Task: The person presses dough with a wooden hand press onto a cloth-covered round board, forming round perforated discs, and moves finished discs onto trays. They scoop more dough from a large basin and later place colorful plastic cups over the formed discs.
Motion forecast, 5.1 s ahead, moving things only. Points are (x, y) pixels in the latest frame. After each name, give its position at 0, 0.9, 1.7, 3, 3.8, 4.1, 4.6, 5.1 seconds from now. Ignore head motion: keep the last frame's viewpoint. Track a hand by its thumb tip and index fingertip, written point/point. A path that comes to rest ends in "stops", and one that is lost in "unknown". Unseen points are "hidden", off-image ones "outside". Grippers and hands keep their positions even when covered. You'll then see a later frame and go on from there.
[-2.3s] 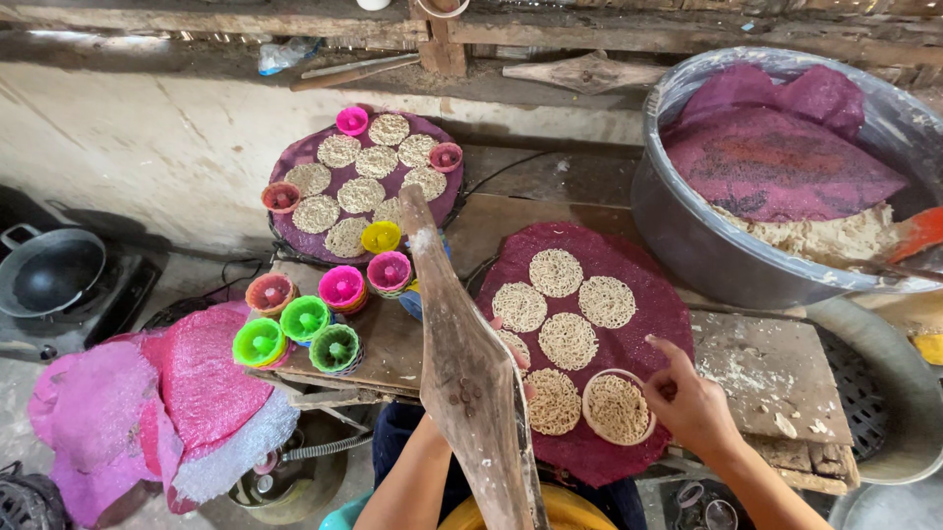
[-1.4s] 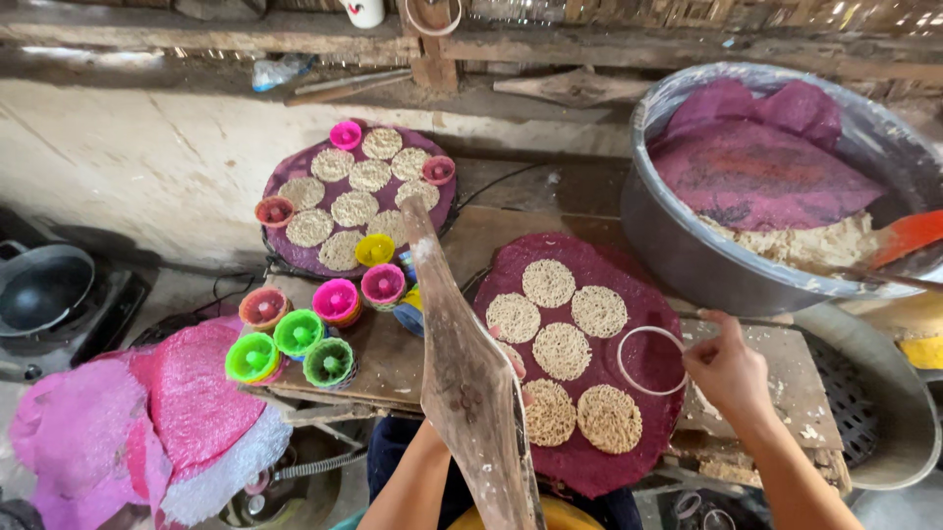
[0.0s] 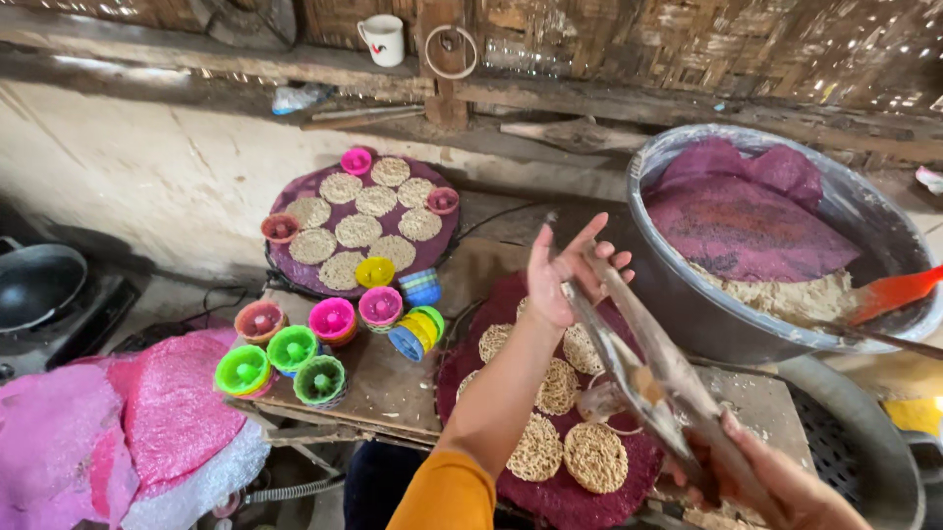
wooden hand press: (656, 375) (658, 353) (656, 372) (771, 431) (672, 401) stops
white plastic ring mold: (616, 402) (616, 402) (616, 402) (622, 406) (559, 338) (402, 405) (401, 396) (393, 400)
dark blue plastic cup: (407, 343) (407, 343) (407, 343) (407, 343) (407, 343) (407, 343) (407, 343) (422, 327)
yellow plastic cup: (423, 327) (423, 327) (423, 327) (423, 327) (423, 327) (423, 327) (423, 327) (429, 357)
green plastic cup: (430, 318) (430, 318) (430, 318) (430, 318) (430, 318) (430, 318) (430, 318) (429, 350)
left hand: (542, 218)/(608, 208) (561, 214)/(600, 207) (564, 241)/(599, 246) (627, 449)/(643, 362) (561, 389)/(537, 281) (413, 433)/(395, 358) (415, 422)/(401, 354) (392, 372)/(376, 342)
right hand: (724, 409)/(676, 437) (701, 388)/(698, 438) (703, 422)/(704, 462) (769, 487)/(807, 437) (697, 489)/(703, 461) (639, 440)/(648, 421) (433, 372)/(444, 322) (413, 303)/(414, 283)

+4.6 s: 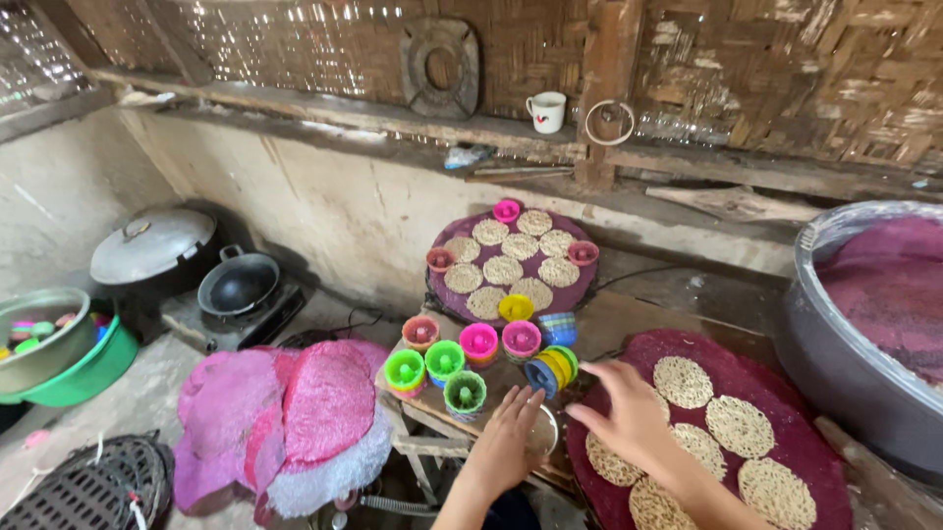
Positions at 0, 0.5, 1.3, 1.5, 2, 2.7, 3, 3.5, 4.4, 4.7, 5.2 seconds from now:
dark blue plastic cup: (539, 378) (562, 369) (601, 448) (630, 476) (611, 503) (622, 507) stops
yellow plastic cup: (550, 370) (551, 365) (582, 452) (539, 439) (578, 445) outside outside outside stops
yellow plastic cup: (558, 364) (563, 395) (570, 453) (524, 450) (562, 443) (649, 433) (686, 471) (820, 440) (809, 441) stops
green plastic cup: (566, 358) (563, 389) (557, 446) (513, 433) (546, 435) (629, 442) (671, 448) (629, 401) (646, 361) stops
left hand: (544, 461)/(541, 390) (534, 404)/(520, 373) (572, 452)/(572, 417) (524, 437)/(531, 404) (570, 446)/(569, 397) (643, 405)/(658, 391) (698, 450)/(688, 425) (630, 373)/(646, 374) (653, 330)/(655, 320) (647, 333)/(644, 309) (615, 351)/(604, 343)
right hand: (575, 412)/(590, 366) (560, 343)/(564, 324) (604, 472)/(606, 392) (622, 505)/(614, 417) (615, 523)/(621, 432) outside/(805, 488) outside/(781, 463) (788, 450)/(823, 387) (775, 450)/(818, 379) (772, 456)/(813, 378) outside

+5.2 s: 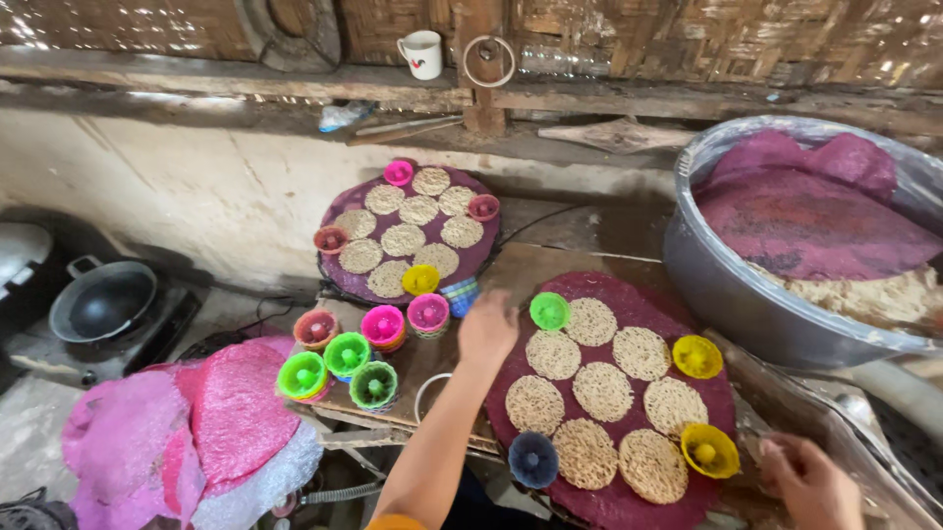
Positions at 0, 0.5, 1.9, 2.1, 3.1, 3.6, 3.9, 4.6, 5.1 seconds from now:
round tray with maroon cloth and dough discs: (607, 397) (609, 404) (583, 438) (574, 436) (568, 434) (578, 430) (571, 430) (546, 403) (532, 394)
dark blue plastic cup: (532, 459) (532, 459) (459, 503) (446, 514) (442, 507) (454, 499) (448, 497) (420, 483) (412, 480)
yellow plastic cup: (709, 450) (709, 450) outside outside (689, 529) (697, 508) (695, 510) (667, 483) (649, 461)
yellow plastic cup: (697, 356) (697, 356) (714, 404) (726, 383) (640, 322) (664, 321) (658, 312) (611, 292) (648, 313)
green plastic cup: (550, 311) (550, 311) (531, 314) (521, 315) (519, 310) (538, 291) (541, 287) (494, 288) (473, 286)
left hand: (519, 306)/(508, 299) (496, 425)/(484, 433) (437, 445)/(440, 435) (425, 443)/(432, 430) (429, 441)/(429, 428) (445, 435)/(446, 420) (442, 434)/(441, 419) (409, 430)/(409, 413) (395, 428)/(398, 418)
right hand: (753, 432)/(758, 423) (739, 411)/(724, 425) (716, 447)/(753, 368) (701, 405)/(728, 319) (612, 352)/(618, 267) (516, 327)/(501, 257) (519, 320)/(510, 251) (604, 329)/(572, 259) (651, 344)/(612, 269)

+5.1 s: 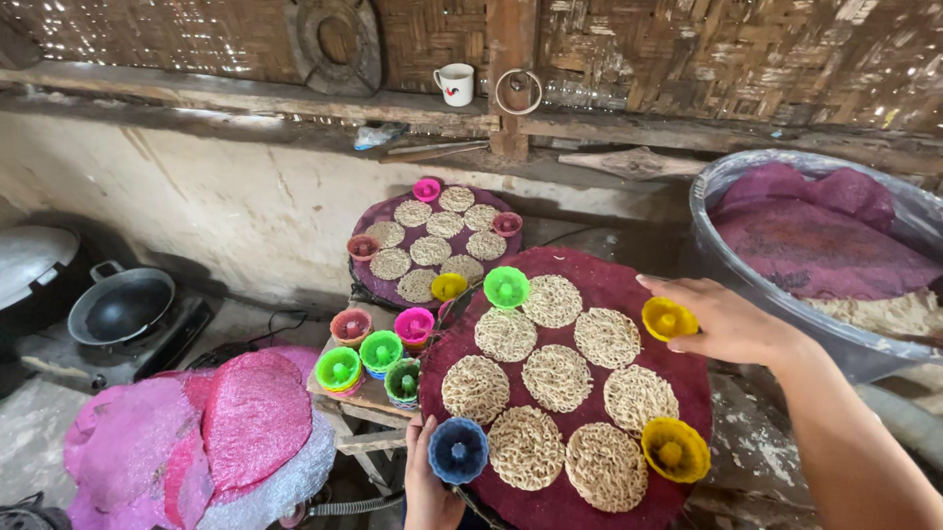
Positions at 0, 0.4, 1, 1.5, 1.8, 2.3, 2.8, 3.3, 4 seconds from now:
round tray with maroon cloth and dough discs: (564, 383) (550, 351) (434, 208) (431, 208) (434, 206) (433, 200) (448, 189) (434, 207) (430, 216)
dark blue plastic cup: (458, 450) (440, 402) (405, 248) (408, 246) (411, 246) (403, 250) (422, 233) (411, 254) (410, 264)
yellow plastic cup: (675, 449) (663, 397) (507, 184) (502, 181) (502, 183) (505, 175) (522, 173) (497, 185) (490, 200)
yellow plastic cup: (669, 318) (644, 277) (458, 150) (452, 153) (455, 150) (452, 138) (472, 126) (448, 146) (445, 159)
green plastic cup: (505, 287) (492, 256) (363, 186) (366, 186) (369, 184) (362, 176) (380, 155) (368, 184) (365, 189)
stack of blue plastic cups: (488, 302) (488, 302) (488, 302) (509, 305) (551, 336) (550, 328) stops
stack of cups with pink top: (457, 314) (457, 314) (457, 314) (457, 314) (457, 314) (457, 314) (463, 306) (483, 327) (480, 331)
left hand: (429, 417)/(431, 408) (409, 367)/(412, 358) (350, 223)/(344, 223) (356, 224)/(355, 229) (361, 227)/(358, 235) (355, 225)/(354, 225) (493, 326)/(434, 266) (489, 338)/(464, 283) (489, 345)/(464, 285)
right hand: (673, 346)/(636, 274) (671, 311)/(686, 240) (557, 338)/(554, 291) (478, 317)/(470, 259) (517, 349)/(519, 295) (493, 193)/(483, 181) (507, 202)/(501, 180) (484, 213)/(478, 193) (471, 220)/(471, 219)

